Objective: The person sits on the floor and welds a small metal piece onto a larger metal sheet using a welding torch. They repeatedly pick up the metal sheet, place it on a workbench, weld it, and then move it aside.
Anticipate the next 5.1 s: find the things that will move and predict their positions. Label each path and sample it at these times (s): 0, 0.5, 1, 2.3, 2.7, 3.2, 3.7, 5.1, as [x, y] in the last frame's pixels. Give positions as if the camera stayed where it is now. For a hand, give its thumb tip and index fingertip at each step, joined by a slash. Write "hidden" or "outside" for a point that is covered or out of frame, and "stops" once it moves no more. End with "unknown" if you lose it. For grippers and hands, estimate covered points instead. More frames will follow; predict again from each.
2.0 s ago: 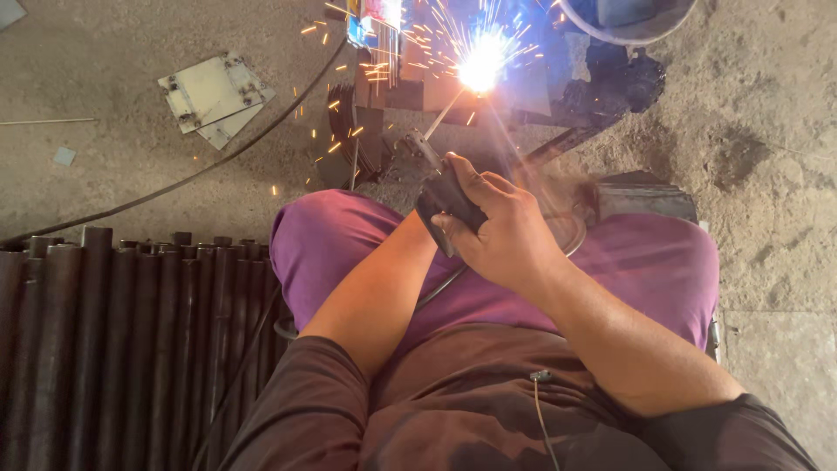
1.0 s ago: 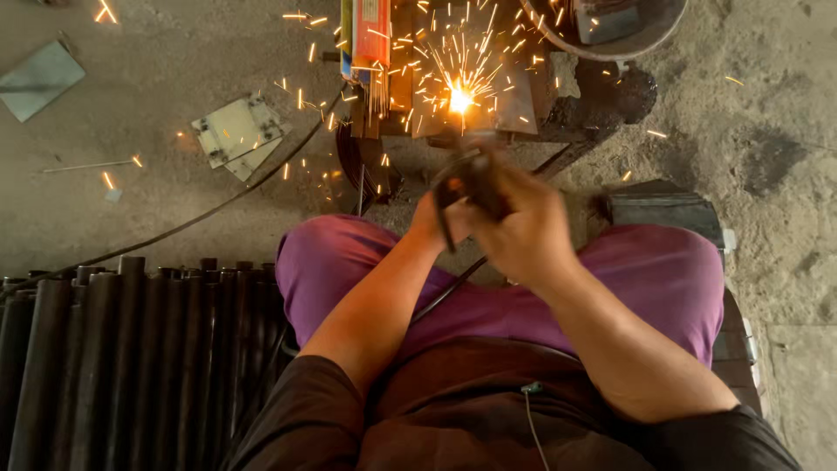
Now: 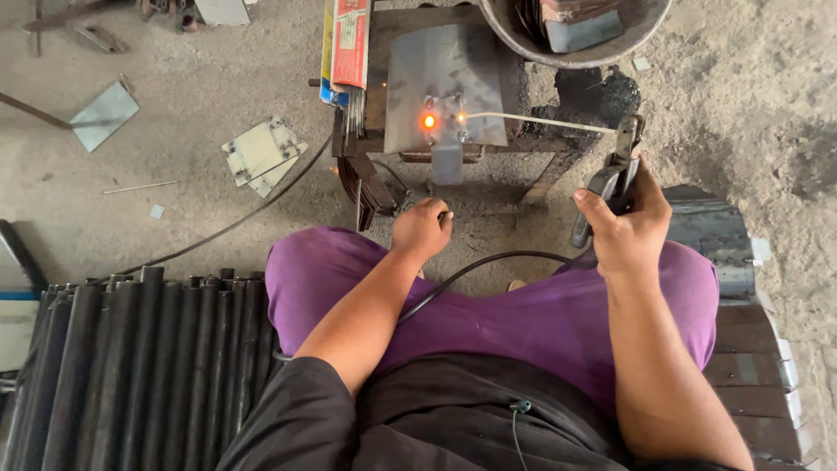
black welding electrode holder with rod: [617, 173] [621, 168] [618, 170] [616, 169] [613, 167] [664, 177] [631, 146] [567, 140]
curved metal sheet with welded bracket: [443, 89] [443, 89] [443, 89] [443, 89] [443, 89] [430, 91] [428, 109] [462, 128]
left hand: [450, 214]/[444, 213] [448, 212]/[443, 211] [444, 213]/[439, 211] [443, 211]/[439, 208] [442, 210]/[438, 206] [418, 173]/[443, 184] [399, 181]/[424, 190] [369, 162]/[373, 156]
right hand: [583, 190]/[607, 165] [589, 188]/[609, 164] [586, 189]/[603, 170] [585, 190]/[599, 172] [582, 189]/[598, 166] [708, 172]/[655, 161] [640, 161]/[621, 154] [566, 148]/[547, 132]

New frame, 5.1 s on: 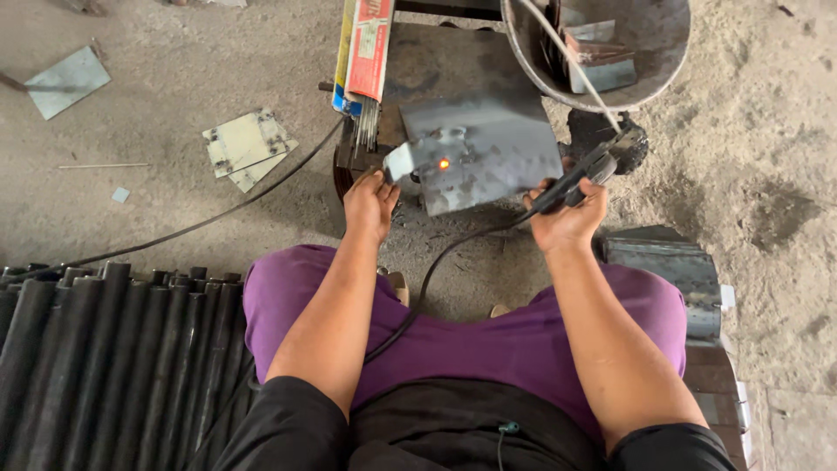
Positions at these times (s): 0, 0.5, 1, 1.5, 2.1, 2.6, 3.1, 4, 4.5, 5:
black welding electrode holder with rod: [585, 173] [635, 169] [622, 181] [618, 176] [621, 177] [624, 175] [623, 173] [620, 173] [684, 197] [715, 343]
left hand: [375, 173]/[378, 166] [381, 182]/[383, 179] [390, 192]/[389, 176] [390, 191]/[389, 178] [390, 191]/[392, 179] [391, 191]/[387, 178] [391, 189]/[389, 176] [391, 188]/[390, 173] [463, 312]/[456, 302] [409, 194]/[402, 208]
right hand: [584, 181]/[565, 162] [590, 206]/[641, 158] [581, 219]/[640, 174] [585, 220]/[635, 168] [589, 218]/[636, 165] [593, 217]/[626, 169] [589, 210]/[639, 165] [589, 211]/[635, 163] [715, 196]/[690, 187] [737, 334]/[698, 336]

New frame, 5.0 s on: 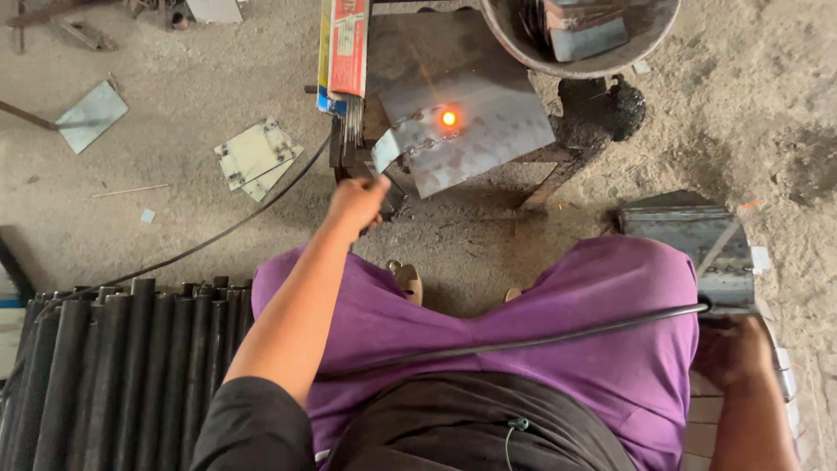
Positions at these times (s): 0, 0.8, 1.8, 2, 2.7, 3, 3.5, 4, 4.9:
black welding electrode holder with rod: [726, 318] hidden hidden hidden [637, 240] [637, 240] hidden hidden hidden
curved metal sheet with welded bracket: [467, 128] [490, 110] outside [828, 283] [718, 259] [717, 246] [696, 240] stops
left hand: [390, 184]/[386, 199] [422, 112]/[431, 124] [468, 95]/[487, 134] [433, 116]/[450, 145] [386, 155]/[400, 170] [390, 158]/[401, 171] [331, 156]/[336, 160] [349, 212]/[351, 218] [378, 227]/[368, 228]
right hand: [746, 307]/[705, 311] [719, 209]/[725, 202] outside outside/[834, 296] [667, 248]/[651, 243] [665, 250]/[654, 248] [721, 222]/[713, 222] [653, 191]/[644, 188] [538, 213]/[536, 199]

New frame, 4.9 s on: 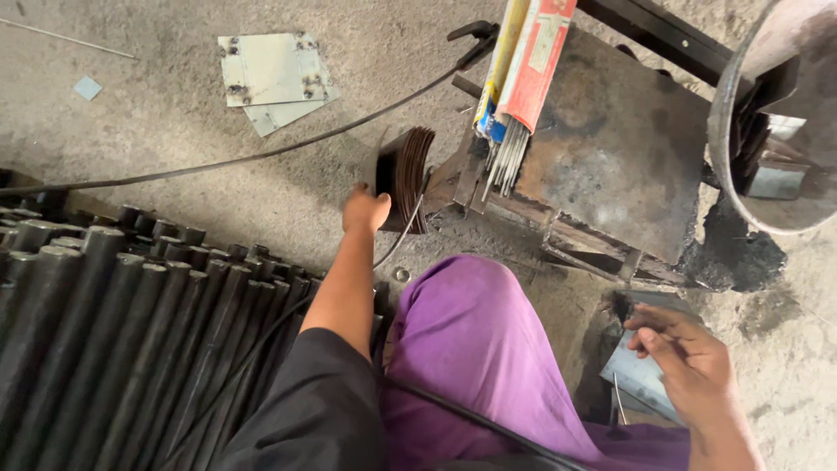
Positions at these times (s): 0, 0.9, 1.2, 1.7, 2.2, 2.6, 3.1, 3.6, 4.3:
curved gray metal sheet: [387, 181] [493, 133] [643, 207] [623, 170] [621, 165] [637, 184] stops
small bent metal bracket: [777, 178] [777, 178] [777, 178] [772, 170] [752, 157] [753, 216] [564, 213] [560, 203] [562, 206]
left hand: [381, 195]/[365, 187] [418, 161]/[410, 161] [574, 232]/[623, 231] [557, 231]/[591, 217] [562, 226]/[589, 212] [607, 270]/[610, 252] [560, 250]/[554, 246] [552, 235]/[555, 220] [554, 240]/[551, 216]
right hand: [645, 336]/[641, 313] [699, 353]/[694, 325] [819, 352]/[801, 324] [751, 189]/[763, 182] [755, 182]/[781, 167] [759, 300]/[784, 267] [667, 348]/[705, 310] [673, 437]/[693, 434] [720, 419]/[740, 415]

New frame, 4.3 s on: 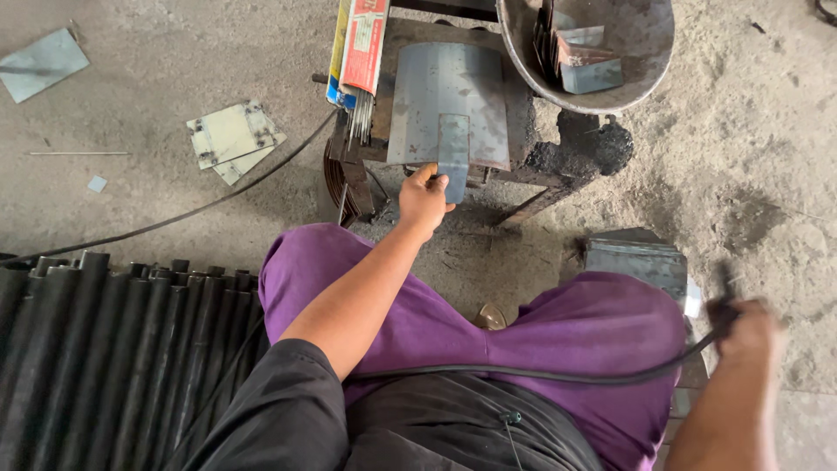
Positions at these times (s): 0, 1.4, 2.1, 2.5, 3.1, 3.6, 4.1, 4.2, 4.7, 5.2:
black welding electrode holder with rod: [723, 304] [591, 225] [583, 226] [585, 225] [569, 230] [567, 229] [572, 226] [575, 224] [586, 220] [592, 217]
right hand: [700, 306]/[723, 299] [551, 241]/[613, 198] [544, 242]/[605, 198] [544, 242]/[604, 197] [530, 245]/[590, 200] [527, 245]/[588, 200] [532, 243]/[592, 199] [534, 241]/[594, 197] [543, 233]/[590, 197] [558, 228]/[587, 200]

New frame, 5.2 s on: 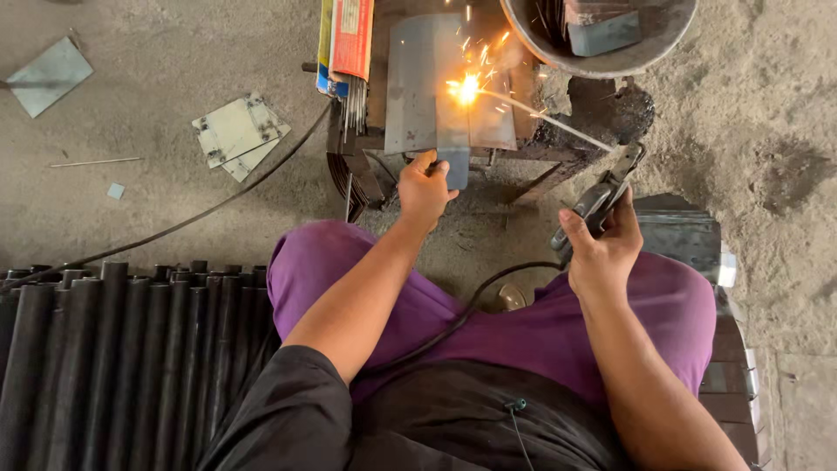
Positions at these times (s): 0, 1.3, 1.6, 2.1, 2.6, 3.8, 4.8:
black welding electrode holder with rod: [602, 199] [604, 194] [604, 192] [606, 196] [607, 193] [631, 195] [407, 268]
small bent metal bracket: [452, 140] [455, 141] [455, 141] [454, 143] [454, 142] [457, 139] [471, 134]
left hand: [444, 164]/[437, 150] [449, 164]/[443, 149] [447, 163]/[444, 150] [446, 165]/[440, 150] [445, 164]/[439, 150] [451, 163]/[448, 167] [460, 170]/[474, 182]
right hand: [563, 212]/[597, 180] [567, 211]/[601, 175] [568, 211]/[600, 176] [583, 204]/[599, 188] [578, 206]/[603, 178] [616, 204]/[634, 175] [414, 294]/[403, 248]

